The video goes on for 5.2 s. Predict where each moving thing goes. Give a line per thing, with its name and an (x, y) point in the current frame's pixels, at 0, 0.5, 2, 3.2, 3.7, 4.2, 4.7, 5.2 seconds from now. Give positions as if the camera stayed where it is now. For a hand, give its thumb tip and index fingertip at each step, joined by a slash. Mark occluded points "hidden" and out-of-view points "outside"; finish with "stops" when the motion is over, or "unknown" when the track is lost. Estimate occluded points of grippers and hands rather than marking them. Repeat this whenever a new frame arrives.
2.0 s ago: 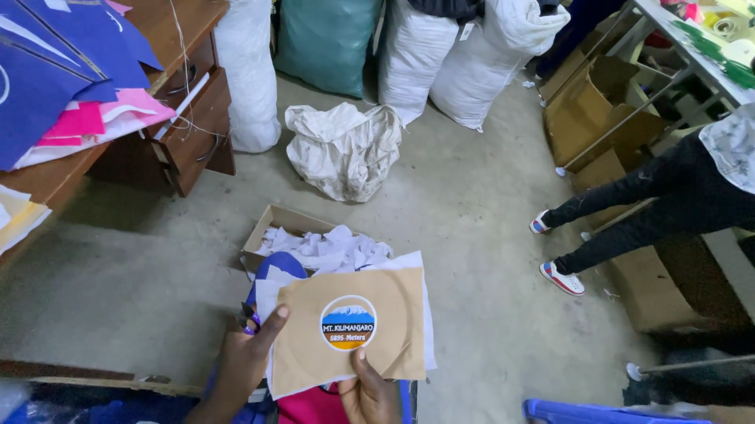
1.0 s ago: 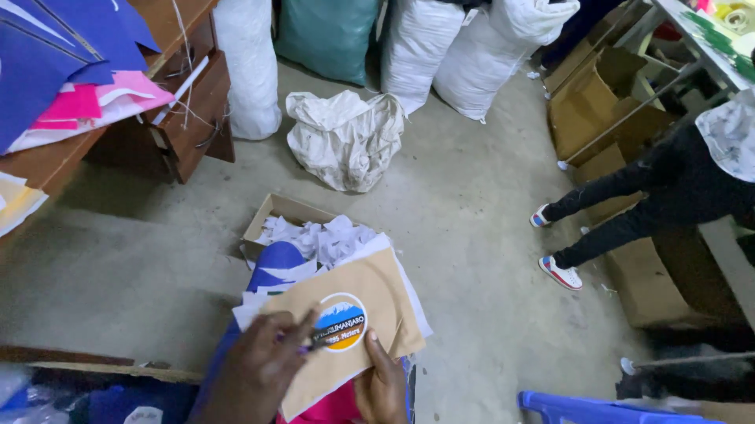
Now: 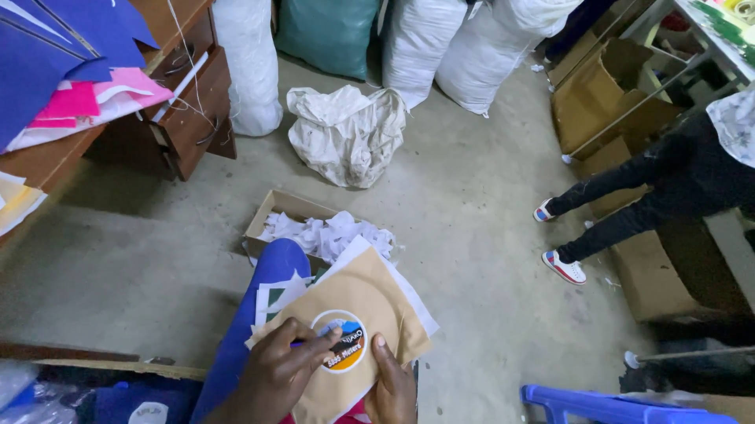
purple thread snips: (323, 345) (332, 341) (321, 341) (291, 318) (278, 304) (262, 305) (341, 341) (350, 338)
tan fabric piece with round logo: (340, 338) (340, 337) (345, 340) (384, 302) (373, 299) (383, 303) (373, 309) (380, 311)
left hand: (325, 352)/(337, 329) (327, 351)/(339, 327) (327, 356)/(334, 344) (309, 320)/(311, 293) (297, 301)/(293, 300) (271, 311)/(262, 276) (346, 345)/(349, 310) (348, 348)/(348, 314)
right hand: (378, 336)/(380, 309) (380, 334)/(376, 311) (378, 333)/(384, 303) (407, 326)/(388, 297) (373, 337)/(393, 310) (374, 331)/(384, 301) (374, 336)/(363, 312) (381, 341)/(361, 316)

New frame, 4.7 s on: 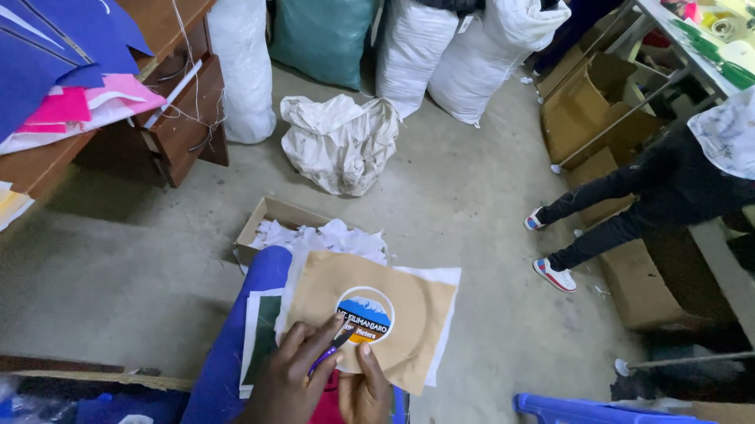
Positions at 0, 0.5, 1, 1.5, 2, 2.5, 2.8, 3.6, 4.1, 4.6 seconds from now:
purple thread snips: (332, 349) (341, 345) (346, 344) (340, 342) stops
tan fabric piece with round logo: (365, 317) (371, 319) (376, 326) stops
right hand: (366, 344)/(354, 319) (373, 349)/(352, 324) (370, 356)/(347, 325) (372, 352)/(351, 323) stops

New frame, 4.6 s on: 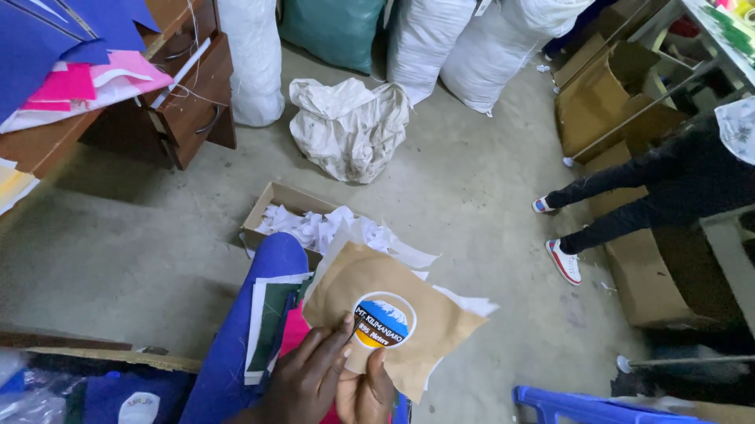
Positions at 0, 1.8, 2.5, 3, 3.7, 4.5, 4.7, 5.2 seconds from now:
purple thread snips: (349, 336) hidden outside (349, 392) (319, 354) (332, 354) stops
tan fabric piece with round logo: (382, 320) outside outside outside hidden hidden hidden hidden
tan fabric piece with round logo: hidden (325, 344) (325, 344) (346, 330) (348, 355) (359, 365) stops
left hand: (346, 348)/(350, 319) (250, 305)/(262, 292) outside (354, 392)/(375, 363) (321, 364)/(337, 326) (326, 376)/(340, 341) (327, 385)/(343, 348) (329, 373)/(340, 339)

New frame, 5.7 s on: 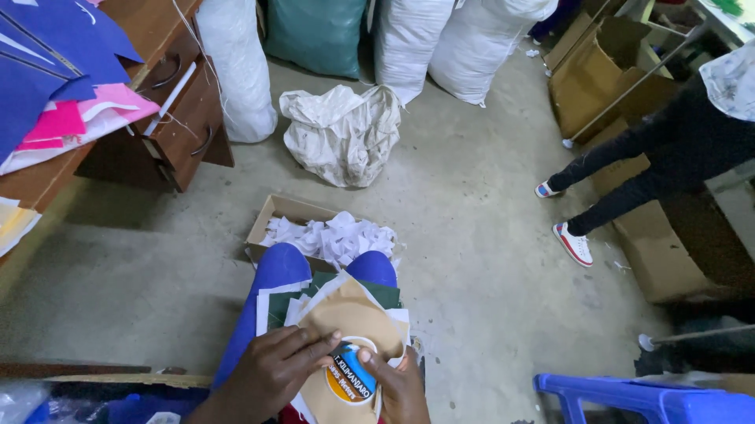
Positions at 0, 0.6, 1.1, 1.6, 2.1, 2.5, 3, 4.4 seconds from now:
purple thread snips: (332, 351) (334, 373) (333, 370) (329, 365) (329, 358) (331, 354) (340, 354) (336, 348)
tan fabric piece with round logo: (353, 365) (360, 347) (363, 347) (357, 344) (358, 345) (358, 345) (372, 325) (366, 326)
left hand: (329, 361)/(339, 333) (332, 379)/(334, 349) (330, 385)/(334, 350) (329, 377)/(330, 345) (323, 376)/(330, 347) (322, 372)/(330, 346) (339, 376)/(340, 343) (336, 367)/(330, 339)
right hand: (360, 347)/(357, 318) (384, 331)/(380, 303) (389, 333)/(383, 300) (384, 334)/(369, 307) (383, 336)/(368, 309) (386, 335)/(376, 307) (395, 334)/(407, 307) (386, 334)/(398, 303)

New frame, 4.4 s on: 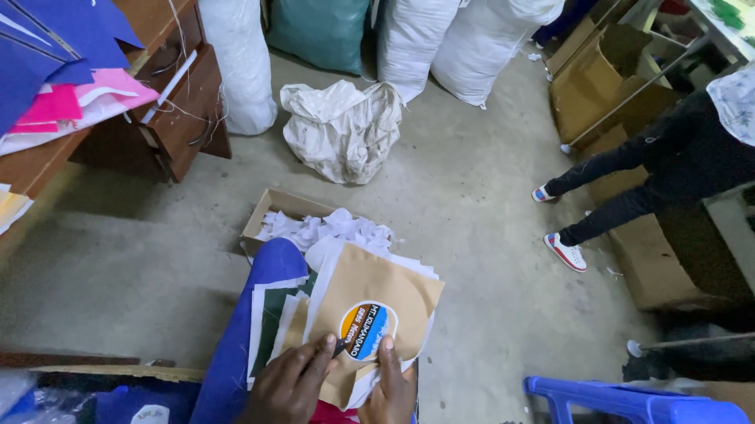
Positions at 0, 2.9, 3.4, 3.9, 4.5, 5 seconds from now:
purple thread snips: (336, 349) (296, 362) (319, 355) (339, 348) (342, 347) (345, 345)
tan fabric piece with round logo: (368, 327) outside hidden hidden hidden hidden
tan fabric piece with round logo: (296, 330) (329, 315) (355, 346) (349, 344) stops
left hand: (335, 368)/(331, 340) (298, 363)/(303, 346) (308, 336)/(298, 294) (343, 358)/(341, 322) (342, 357)/(340, 325) (342, 360)/(343, 328)
right hand: (389, 337)/(400, 305) (357, 330)/(346, 320) (391, 329)/(365, 315) (384, 328)/(353, 323) (379, 329)/(349, 319) (381, 327)/(336, 327)

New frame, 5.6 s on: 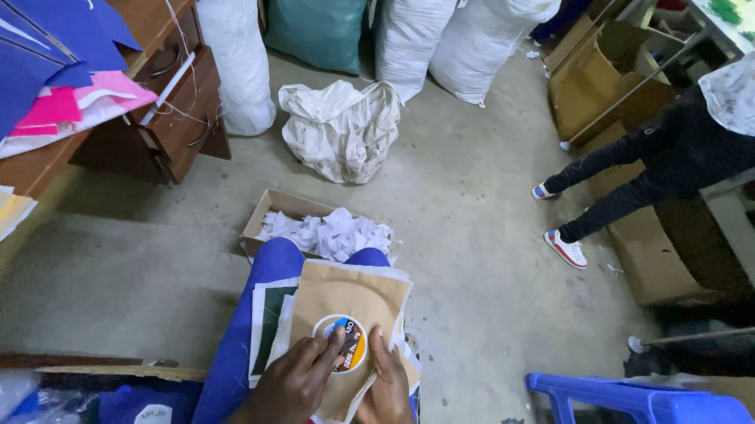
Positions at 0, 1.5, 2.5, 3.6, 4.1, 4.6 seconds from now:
purple thread snips: (347, 346) (346, 358) (340, 360) hidden (269, 339) (323, 368)
left hand: (335, 360)/(340, 332) (337, 372)/(347, 342) (321, 365)/(345, 343) (336, 376)/(338, 343) (304, 332)/(313, 313) (335, 369)/(333, 330)
right hand: (376, 324)/(339, 329) (386, 320)/(347, 319) (387, 323)/(346, 323) (377, 327)/(355, 321) (352, 342)/(347, 323) (370, 333)/(367, 326)

